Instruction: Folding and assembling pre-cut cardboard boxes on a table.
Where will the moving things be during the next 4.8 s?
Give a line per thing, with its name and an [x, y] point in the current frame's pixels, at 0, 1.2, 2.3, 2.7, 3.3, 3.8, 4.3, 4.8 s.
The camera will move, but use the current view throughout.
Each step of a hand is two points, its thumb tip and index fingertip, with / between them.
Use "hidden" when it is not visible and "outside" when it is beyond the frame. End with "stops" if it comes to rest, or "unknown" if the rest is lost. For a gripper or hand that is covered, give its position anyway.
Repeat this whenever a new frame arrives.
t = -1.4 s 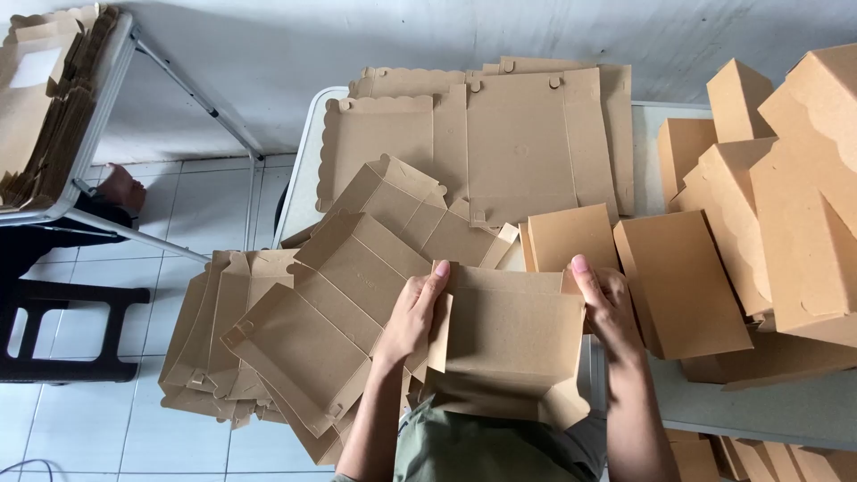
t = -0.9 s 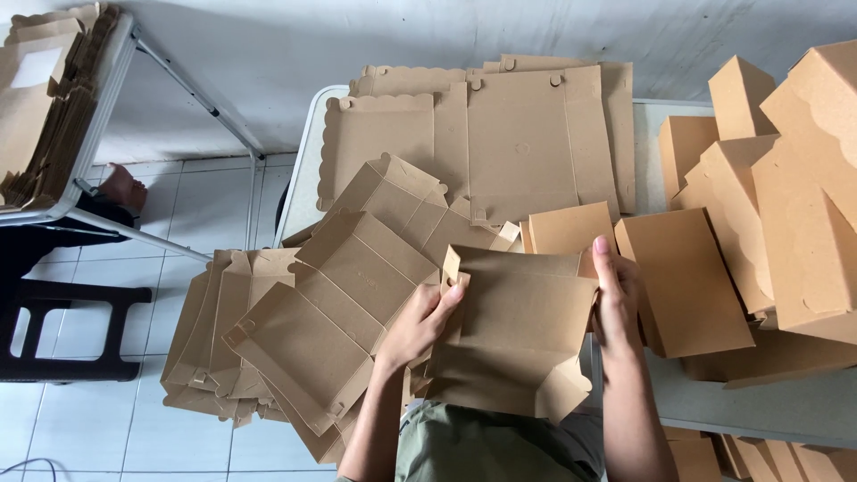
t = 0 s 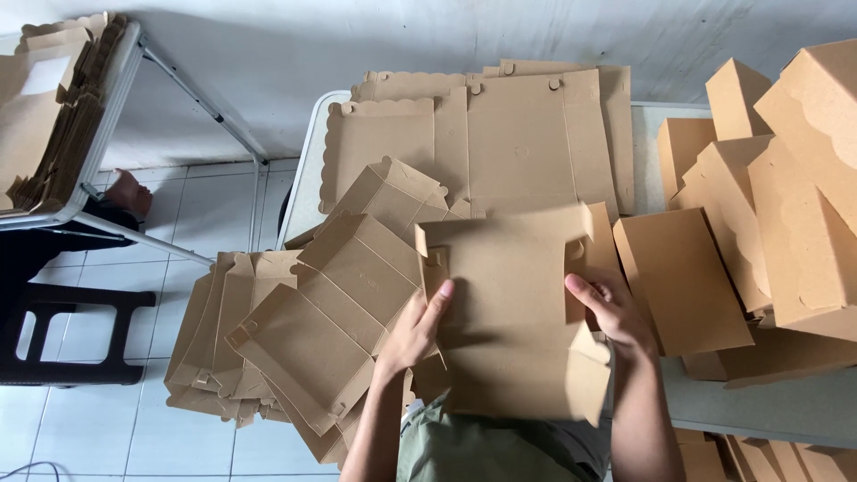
brown pre-cut cardboard box: [509, 315] [501, 283] [473, 313] [448, 309] [471, 307] [468, 301] [461, 305] [481, 312]
left hand: [444, 291]/[456, 314] [435, 298]/[421, 330] [471, 287]/[451, 292] [496, 312]/[480, 303] [423, 310]/[462, 296] [466, 293]/[458, 297] [445, 293]/[471, 280] [400, 256]/[363, 213]
right hand: [572, 275]/[591, 310] [553, 279]/[571, 305] [524, 320]/[524, 305] [504, 317]/[504, 306] [549, 329]/[542, 296] [550, 246]/[543, 251] [506, 268]/[494, 258] [608, 235]/[555, 233]

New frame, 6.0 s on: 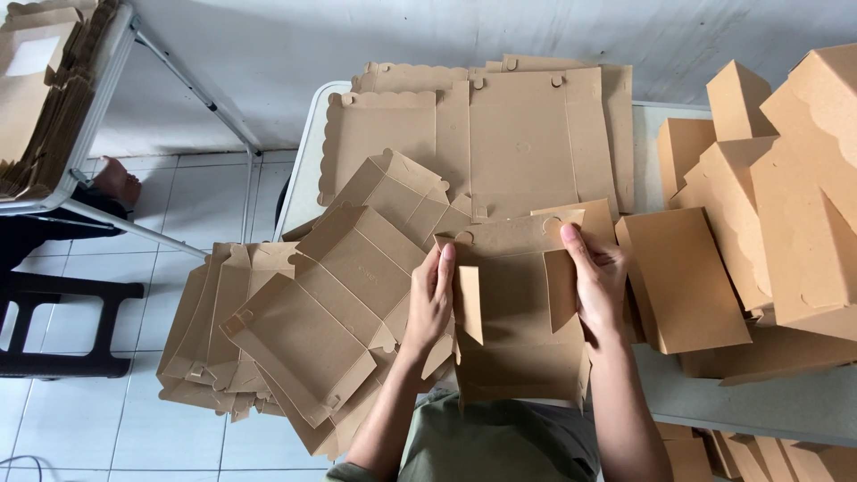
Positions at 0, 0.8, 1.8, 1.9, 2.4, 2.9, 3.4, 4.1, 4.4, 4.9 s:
brown pre-cut cardboard box: [516, 311] [500, 292] [504, 250] [512, 242] [489, 238] [502, 256] [477, 238] [468, 222] [505, 236] [564, 338]
left hand: [446, 252]/[463, 264] [438, 251]/[451, 264] [421, 253]/[474, 278] [452, 267]/[470, 289] [428, 253]/[444, 277] [430, 273]/[456, 257] [418, 263]/[434, 286] [422, 271]/[428, 258] [439, 267]/[449, 313] [523, 321]/[508, 239]
right hand: [569, 229]/[567, 255] [539, 262]/[552, 295] [557, 245]/[557, 237] [563, 241]/[565, 230] [593, 258]/[582, 263] [568, 263]/[564, 263] [552, 283]/[551, 298] [560, 278]/[554, 278] [586, 267]/[591, 250] [596, 289]/[579, 272]

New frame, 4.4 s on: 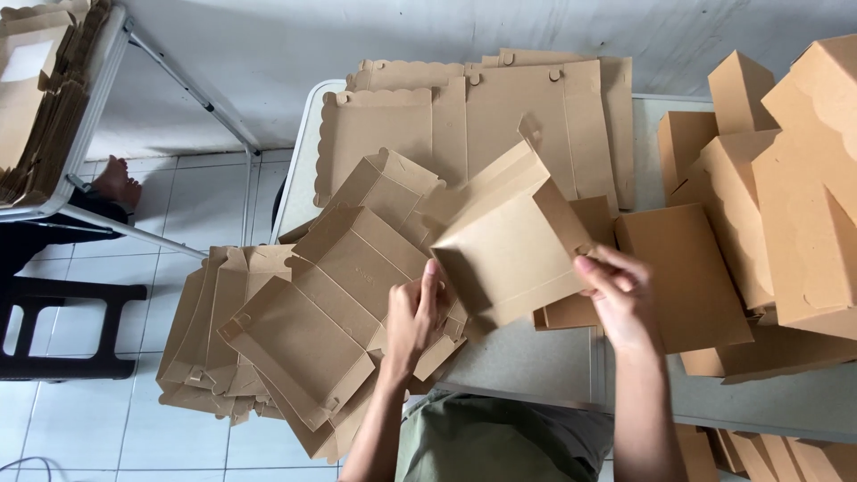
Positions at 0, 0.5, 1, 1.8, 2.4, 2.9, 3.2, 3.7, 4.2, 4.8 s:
brown pre-cut cardboard box: [502, 234] [560, 341] [520, 299] [508, 302] [502, 332] [514, 338] [515, 334] [525, 316] [507, 294] [510, 299]
left hand: [435, 268]/[446, 313] [517, 325]/[500, 242] [450, 269]/[451, 270] [441, 276]/[446, 273] [435, 270]/[445, 301] [448, 261]/[479, 269] [446, 259]/[467, 294] [479, 285]/[475, 255] [423, 262]/[428, 223] [411, 263]/[426, 238]
right hand: [585, 264]/[590, 248] [592, 290]/[575, 274] [593, 244]/[584, 216] [629, 259]/[581, 214] [547, 255]/[551, 248] [559, 264]/[562, 296] [562, 249]/[569, 297] [617, 237]/[606, 294] [584, 277]/[601, 230] [594, 267]/[603, 228]

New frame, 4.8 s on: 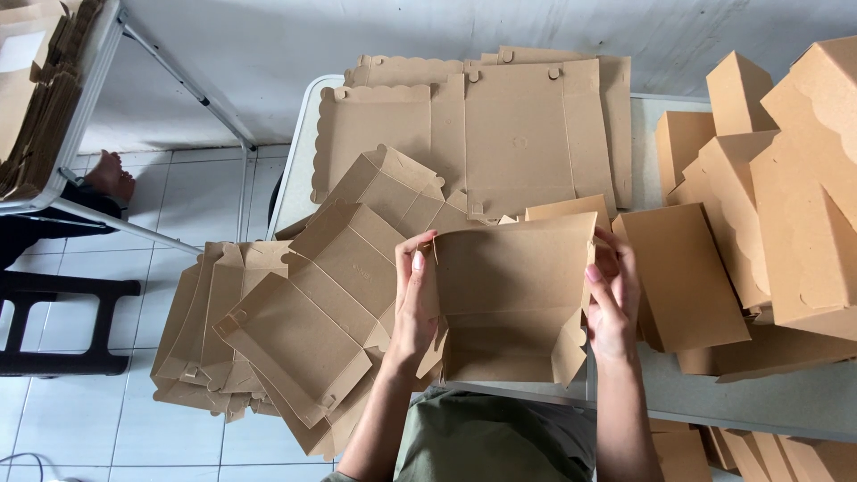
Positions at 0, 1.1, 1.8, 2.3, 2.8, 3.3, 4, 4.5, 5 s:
brown pre-cut cardboard box: [509, 297] [508, 318] [514, 310] [517, 315] [505, 335] [505, 349] [496, 350] stops
left hand: [410, 261]/[425, 235] [422, 262]/[444, 254] [438, 279]/[431, 274] [536, 326]/[543, 305] [534, 283]/[538, 277] [538, 294]/[532, 280] [530, 293]/[525, 283] stops
right hand: [593, 266]/[602, 227] [597, 269]/[576, 257] [584, 277]/[614, 263] [577, 278]/[594, 288] [539, 293]/[556, 312] [557, 291]/[554, 292] [548, 287]/[549, 293] [541, 290]/[540, 295] [547, 302]/[551, 297]

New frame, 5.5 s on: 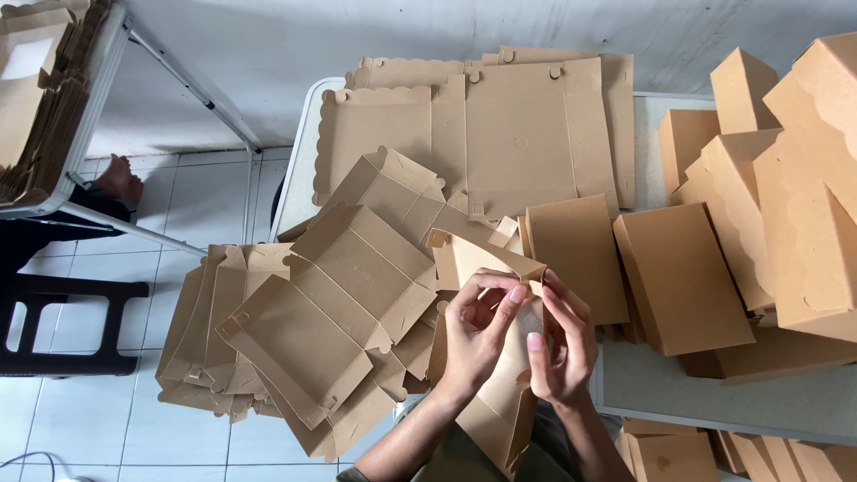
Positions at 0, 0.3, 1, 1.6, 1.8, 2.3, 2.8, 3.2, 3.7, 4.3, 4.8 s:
brown pre-cut cardboard box: [493, 348] [493, 345] [496, 349] [491, 339] [487, 338] [484, 332] [483, 332] [481, 335] [501, 350] [450, 303] [473, 243]
left hand: [519, 291]/[522, 289] [526, 298]/[528, 292] [527, 300]/[529, 292] [531, 303]/[534, 295] [529, 300]/[531, 294] [522, 297]/[523, 286] [513, 289]/[518, 286] [507, 285]/[486, 278] [498, 310]/[501, 285] [337, 264]/[337, 299] [387, 289]/[359, 262]
right hand: [538, 333]/[547, 296] [543, 330]/[551, 292] [547, 301]/[552, 289] [548, 306]/[554, 296] [540, 305]/[547, 299] [531, 307]/[536, 289] [520, 309]/[525, 276] [500, 312]/[513, 285] [535, 306]/[527, 285] [626, 371]/[617, 351] [501, 346]/[526, 296]

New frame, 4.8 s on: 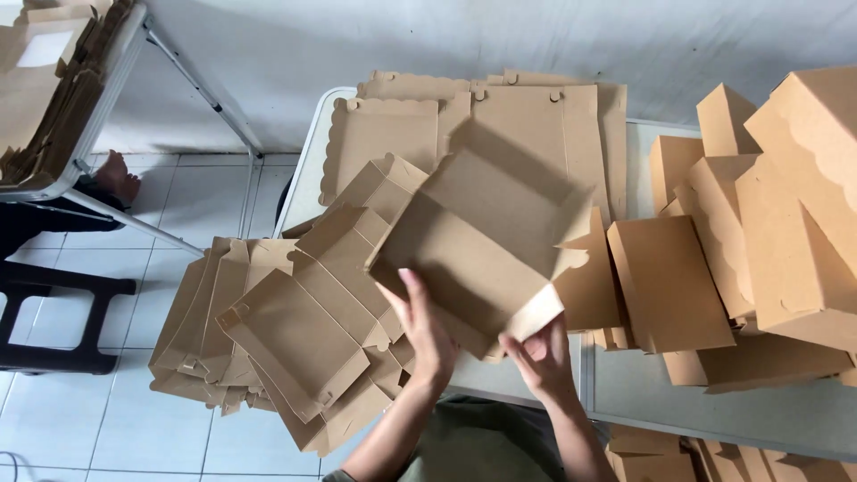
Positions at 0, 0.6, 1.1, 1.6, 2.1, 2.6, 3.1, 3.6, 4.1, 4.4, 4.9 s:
brown pre-cut cardboard box: [482, 241] [442, 226] [484, 236] [460, 249] [461, 244] [473, 239] [481, 237] [487, 247] [489, 250] [487, 244] [491, 243]
left hand: [403, 276]/[373, 254] [431, 298]/[403, 278] [494, 328]/[492, 376] [520, 281]/[513, 291] [517, 280]/[511, 286] [526, 291]/[522, 295] [531, 295]/[526, 299] [540, 308]/[542, 273] [552, 323]/[548, 284] [538, 314]/[531, 300] [522, 313]/[518, 316]
right hand: [503, 342]/[528, 297] [514, 304]/[532, 274] [552, 282]/[576, 266] [531, 318]/[541, 312] [533, 308]/[549, 293] [534, 296]/[544, 301] [537, 313]/[549, 295] [546, 315]/[542, 292] [559, 298]/[553, 304] [548, 302]/[547, 306] [545, 308]/[548, 313]

